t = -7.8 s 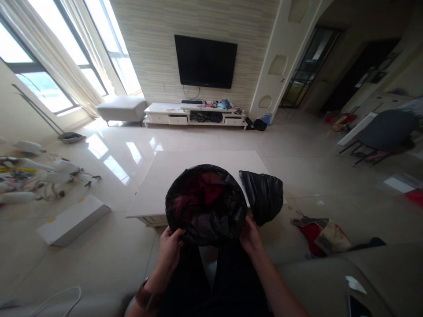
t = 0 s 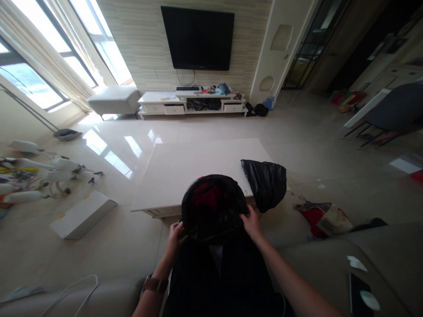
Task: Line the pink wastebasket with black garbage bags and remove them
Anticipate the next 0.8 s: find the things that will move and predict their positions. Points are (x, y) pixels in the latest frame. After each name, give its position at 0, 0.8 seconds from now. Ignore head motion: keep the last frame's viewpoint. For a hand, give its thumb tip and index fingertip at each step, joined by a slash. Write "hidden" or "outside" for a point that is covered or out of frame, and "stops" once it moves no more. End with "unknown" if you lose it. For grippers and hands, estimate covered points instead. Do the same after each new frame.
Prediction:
black garbage bag: (215, 218) (216, 228)
left hand: (185, 222)/(184, 222) (167, 216)/(168, 214)

